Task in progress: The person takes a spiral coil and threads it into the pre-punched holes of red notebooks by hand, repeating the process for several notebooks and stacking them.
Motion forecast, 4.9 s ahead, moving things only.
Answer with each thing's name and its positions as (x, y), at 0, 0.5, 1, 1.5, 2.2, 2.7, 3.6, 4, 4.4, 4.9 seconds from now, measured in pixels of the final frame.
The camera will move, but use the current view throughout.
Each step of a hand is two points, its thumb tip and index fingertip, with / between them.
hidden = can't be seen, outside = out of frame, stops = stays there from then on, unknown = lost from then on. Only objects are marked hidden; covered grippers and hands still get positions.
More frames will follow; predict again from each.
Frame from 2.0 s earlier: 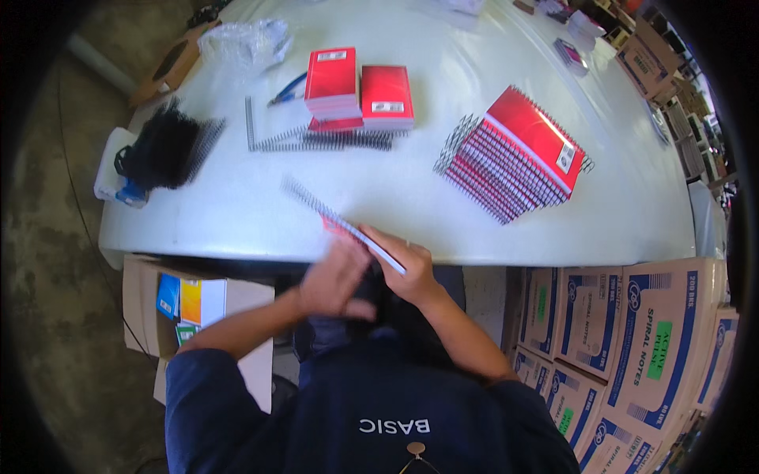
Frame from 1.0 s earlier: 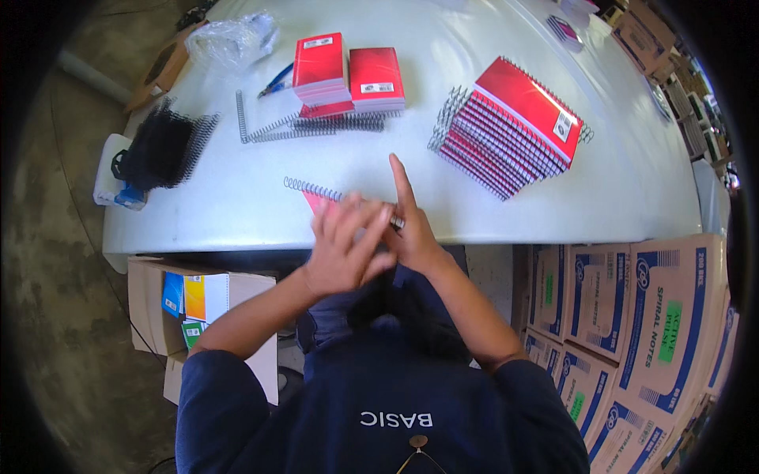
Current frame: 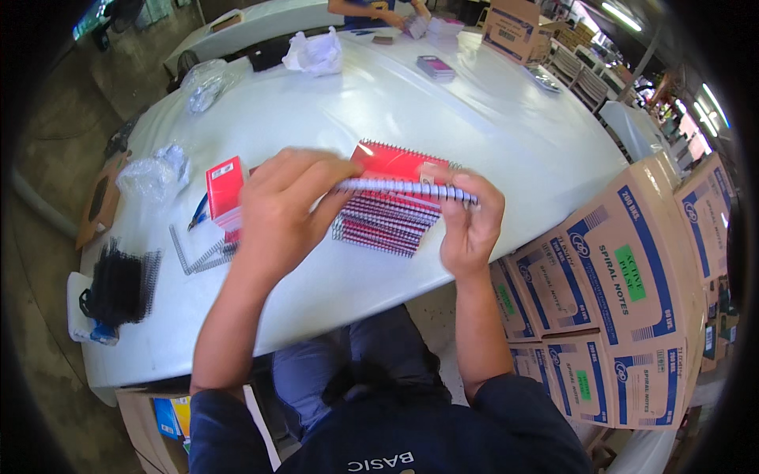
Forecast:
red notebook: (397, 190) (397, 174) stops
red notebook: (272, 188) (272, 188) (275, 196) (285, 263) (323, 286) (328, 279) (328, 278) (330, 280) (332, 290) (309, 310)
black spiral coil: (403, 187) (402, 152) stops
black spiral coil: hidden hidden hidden hidden hidden (233, 261) (252, 280) (257, 270) (242, 278) (257, 287)
left hand: (341, 214)/(347, 174) (329, 159)/(333, 157) (283, 223)/(280, 201) (255, 274)/(260, 253) (264, 256)/(260, 242) (240, 268)/(236, 263) (278, 271)/(277, 270) (280, 265)/(282, 273) (294, 285)/(292, 276) (330, 376)/(300, 326)
right hand: (429, 208)/(444, 179) (437, 197)/(446, 168) (359, 302)/(371, 258) (337, 301)/(355, 241) (338, 288)/(327, 278) (340, 284)/(328, 269) (342, 280)/(331, 266) (344, 282)/(332, 269) (350, 289)/(341, 277) (332, 306)/(321, 294)

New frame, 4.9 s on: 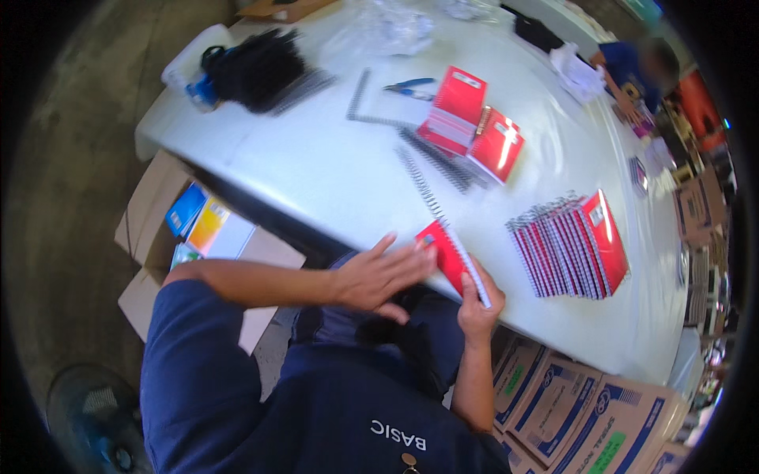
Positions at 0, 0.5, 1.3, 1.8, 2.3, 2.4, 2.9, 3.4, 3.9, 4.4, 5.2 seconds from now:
red notebook: (452, 261) (436, 283) (431, 274) (442, 253) (471, 260) (558, 261) (617, 243) (611, 241) stops
red notebook: (497, 146) (497, 146) (497, 146) (497, 146) (497, 146) (497, 146) (497, 146) (504, 148) (459, 248) (478, 256) (488, 252)
black spiral coil: (427, 197) (420, 212) (409, 238) (443, 239) (475, 247) (572, 247) (629, 237) stops
left hand: (402, 324)/(429, 263) (430, 288)/(435, 201) (404, 327)/(448, 267) (463, 286)/(480, 277) (484, 273)/(506, 257) (554, 255)/(557, 193) (610, 238)/(611, 209) (488, 160)/(511, 151) (440, 230)/(465, 182) (432, 198)/(454, 186) (463, 190)/(443, 211)
right hand: (466, 275)/(469, 258) (442, 284)/(438, 261) (418, 279)/(457, 236) (442, 260)/(492, 227) (467, 271)/(514, 230) (555, 279)/(598, 271) (616, 286)/(624, 273) (575, 324)/(597, 315) (474, 271)/(476, 248) (483, 268)/(490, 244) (493, 261)/(501, 248)

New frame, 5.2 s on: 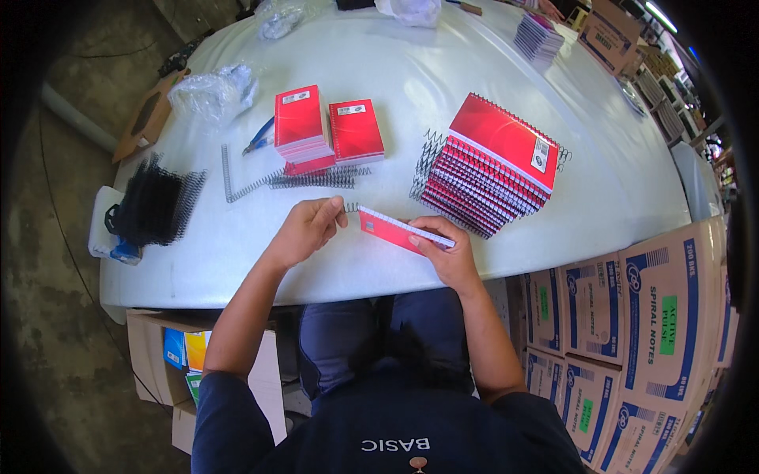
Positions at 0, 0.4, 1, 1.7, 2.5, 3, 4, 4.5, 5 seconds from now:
red notebook: (403, 233) (400, 239) (353, 279) (366, 287) (360, 260) (360, 277) (346, 297) (332, 271) (335, 266)
black spiral coil: (320, 211) (322, 219) (289, 239) (288, 255) (298, 231) (296, 259) (311, 282) (323, 260) (326, 260)
left hand: (339, 201)/(339, 229) (351, 223)/(357, 199) (354, 308)/(318, 247) (367, 350)/(355, 286) (322, 147)/(313, 149) (339, 249)/(295, 211) (360, 322)/(312, 266) (379, 328)/(366, 278) (374, 277)/(379, 263)
right hand: (413, 239)/(412, 222) (409, 244)/(404, 227) (363, 283)/(354, 267) (378, 282)/(364, 269) (370, 264)/(363, 247) (370, 276)/(358, 260) (353, 298)/(336, 278) (351, 274)/(357, 223) (355, 267)/(364, 228)

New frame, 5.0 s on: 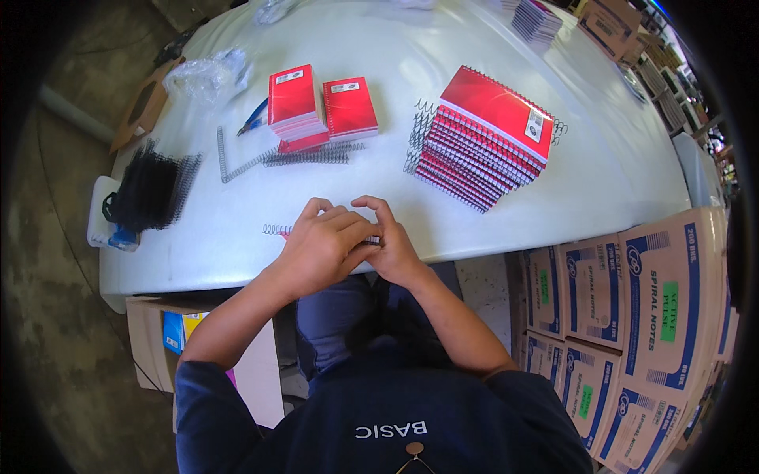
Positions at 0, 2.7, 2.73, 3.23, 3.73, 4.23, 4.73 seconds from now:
red notebook: (330, 241) (497, 117) stops
red notebook: (350, 105) (350, 105) (350, 105) (357, 143) (373, 232) (385, 220) (392, 210)
black spiral coil: (320, 235) (478, 130) stops
left hand: (369, 251)/(374, 236) (439, 165)/(377, 146) (420, 158)/(372, 132) (350, 173)/(362, 151) (343, 237)/(340, 204) (318, 171)/(316, 158) (294, 159)/(293, 150)
right hand: (350, 242)/(359, 203) (516, 94)/(464, 94) (532, 99)/(480, 93) (492, 254)/(523, 209) (392, 244)/(387, 231) (396, 226)/(388, 204) (400, 219)/(392, 202)

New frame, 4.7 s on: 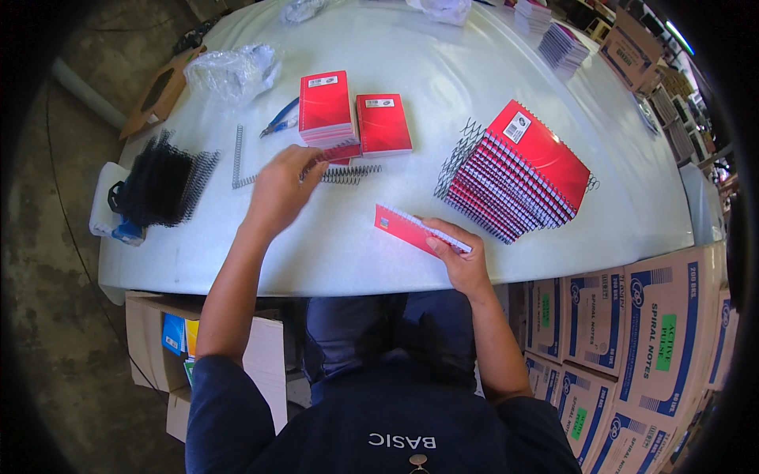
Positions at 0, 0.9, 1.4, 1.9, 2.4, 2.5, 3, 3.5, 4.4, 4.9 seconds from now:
red notebook: (420, 233) (420, 228) (416, 233) (403, 250) (370, 277) (368, 282) (372, 283) (363, 294) (361, 252) (360, 246)
black spiral coil: (318, 169) (312, 175) (332, 201) (327, 209) (296, 226) (308, 240) (304, 248) (311, 260) (358, 239) (351, 235)
left hand: (322, 170)/(321, 160) (323, 179)/(320, 168) (365, 200)/(356, 215) (378, 238)/(380, 186) (367, 324)/(341, 259) (364, 310)/(324, 236) (369, 340)/(350, 276) (381, 322)/(350, 257) (397, 276)/(405, 247) (394, 268)/(397, 247)
right hand: (427, 243)/(420, 225) (431, 234)/(426, 215) (427, 240)/(420, 223) (410, 258)/(402, 240) (382, 282)/(372, 263) (379, 280)/(368, 263) (384, 288)/(368, 272) (369, 290)/(361, 260) (374, 267)/(408, 205) (376, 259)/(378, 228)

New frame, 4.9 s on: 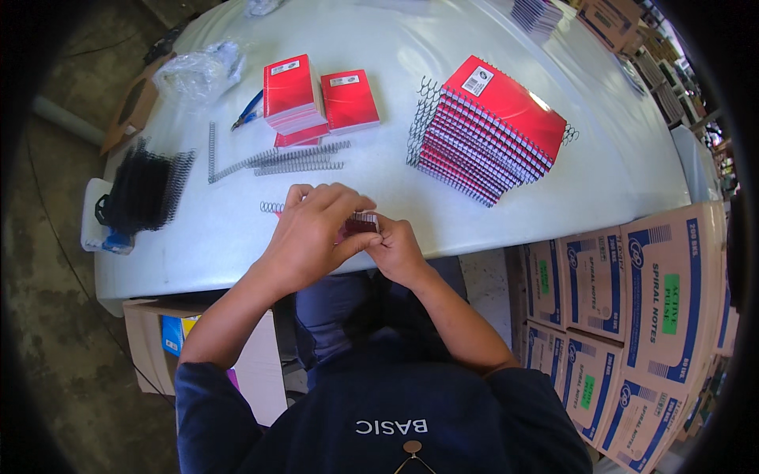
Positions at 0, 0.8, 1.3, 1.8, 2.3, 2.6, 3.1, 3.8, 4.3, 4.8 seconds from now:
red notebook: (332, 223) (348, 232) (414, 227) (478, 130) (511, 100) stops
red notebook: (349, 98) (349, 98) (349, 98) (349, 98) (349, 98) (349, 98) (357, 141) (380, 219) (390, 208) (391, 203)
black spiral coil: (320, 212) (324, 231) (393, 210) (495, 118) (525, 85) stops
left hand: (368, 240)/(368, 219) (382, 232)/(373, 222) (450, 231)/(447, 213) (462, 147)/(432, 91) (458, 63)/(441, 56) (367, 72)/(363, 63) (300, 183)/(296, 164) (348, 226)/(351, 212) (312, 174)/(307, 156) (309, 157)/(309, 149)
right hand: (352, 235)/(351, 203) (365, 238)/(358, 224) (429, 231)/(425, 209) (549, 187)/(553, 134) (547, 143)/(552, 125) (553, 183)/(564, 179) (388, 202)/(373, 178) (390, 237)/(381, 208) (401, 212)/(392, 196) (401, 207)/(394, 190)

